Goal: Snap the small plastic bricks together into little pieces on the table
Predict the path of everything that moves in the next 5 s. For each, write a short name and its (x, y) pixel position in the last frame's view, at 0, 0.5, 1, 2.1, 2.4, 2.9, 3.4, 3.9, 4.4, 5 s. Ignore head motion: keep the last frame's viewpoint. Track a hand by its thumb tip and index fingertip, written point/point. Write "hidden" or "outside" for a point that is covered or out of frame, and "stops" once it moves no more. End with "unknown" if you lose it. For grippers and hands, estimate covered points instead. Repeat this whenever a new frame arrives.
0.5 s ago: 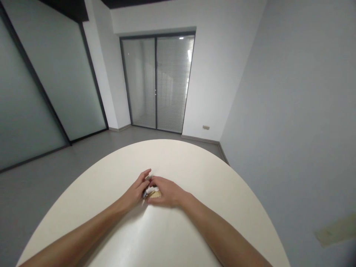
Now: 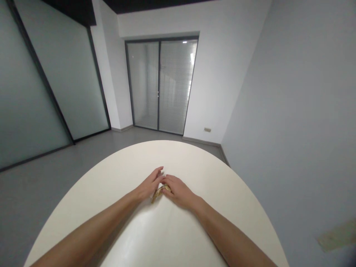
pile of small plastic bricks: (161, 191) hidden hidden hidden (117, 174) stops
left hand: (163, 175)/(164, 167) (172, 189)/(176, 183) (133, 170)/(135, 167) (131, 159)/(132, 160) (145, 172)/(142, 167) (162, 177)/(163, 170) (163, 182)/(163, 172) (163, 182)/(163, 173) (155, 173)/(153, 166) (150, 172)/(142, 165)
right hand: (161, 191)/(159, 185) (189, 166)/(185, 168) (185, 168)/(181, 172) (176, 176)/(175, 179) (176, 176)/(176, 179) (175, 183)/(178, 172) stops

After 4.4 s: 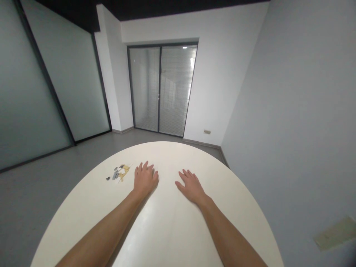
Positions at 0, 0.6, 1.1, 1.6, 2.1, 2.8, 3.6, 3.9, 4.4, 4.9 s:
left hand: (156, 173)/(154, 166) (151, 172)/(143, 165) (157, 174)/(150, 166) (161, 179)/(168, 172) (170, 186)/(178, 180) (171, 182)/(174, 174) (171, 180)/(172, 173) (171, 179)/(171, 172) (171, 179)/(169, 174) (171, 177)/(169, 176)
right hand: (177, 182)/(179, 173) (177, 182)/(179, 173) (177, 182)/(179, 173) (177, 182)/(179, 173) (172, 188)/(171, 181) (174, 182)/(173, 176) (174, 179)/(173, 175) stops

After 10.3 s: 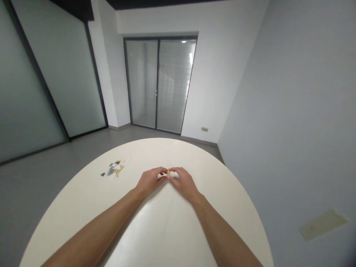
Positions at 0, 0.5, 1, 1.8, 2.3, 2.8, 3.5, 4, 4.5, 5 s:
tan plastic brick piece: (169, 174) (169, 175) (172, 175) (182, 169) (187, 166) (190, 165) stops
left hand: (166, 177)/(168, 173) (165, 177)/(168, 172) (165, 178)/(167, 176) (164, 178)/(167, 177) (164, 178)/(167, 177) (164, 178)/(167, 177) (155, 170)/(157, 167) (143, 165)/(135, 159) (151, 167)/(147, 160) (164, 178)/(169, 169)
right hand: (170, 177)/(169, 171) (170, 178)/(170, 173) (173, 176)/(172, 171) (175, 175)/(173, 173) (180, 173)/(185, 166) (183, 172)/(190, 164) (178, 176)/(178, 172) (178, 176)/(178, 172) (178, 176)/(178, 172) (175, 176)/(174, 174)

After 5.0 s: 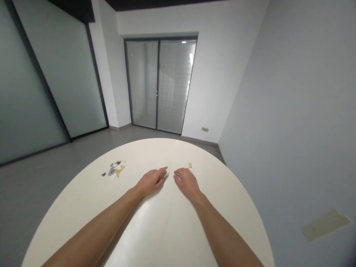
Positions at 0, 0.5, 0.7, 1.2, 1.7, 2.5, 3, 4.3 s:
right hand: (175, 175)/(174, 174) (173, 176)/(172, 176) (172, 175)/(170, 175) (173, 173)/(170, 171) (171, 175)/(170, 171) (170, 177)/(167, 170) stops

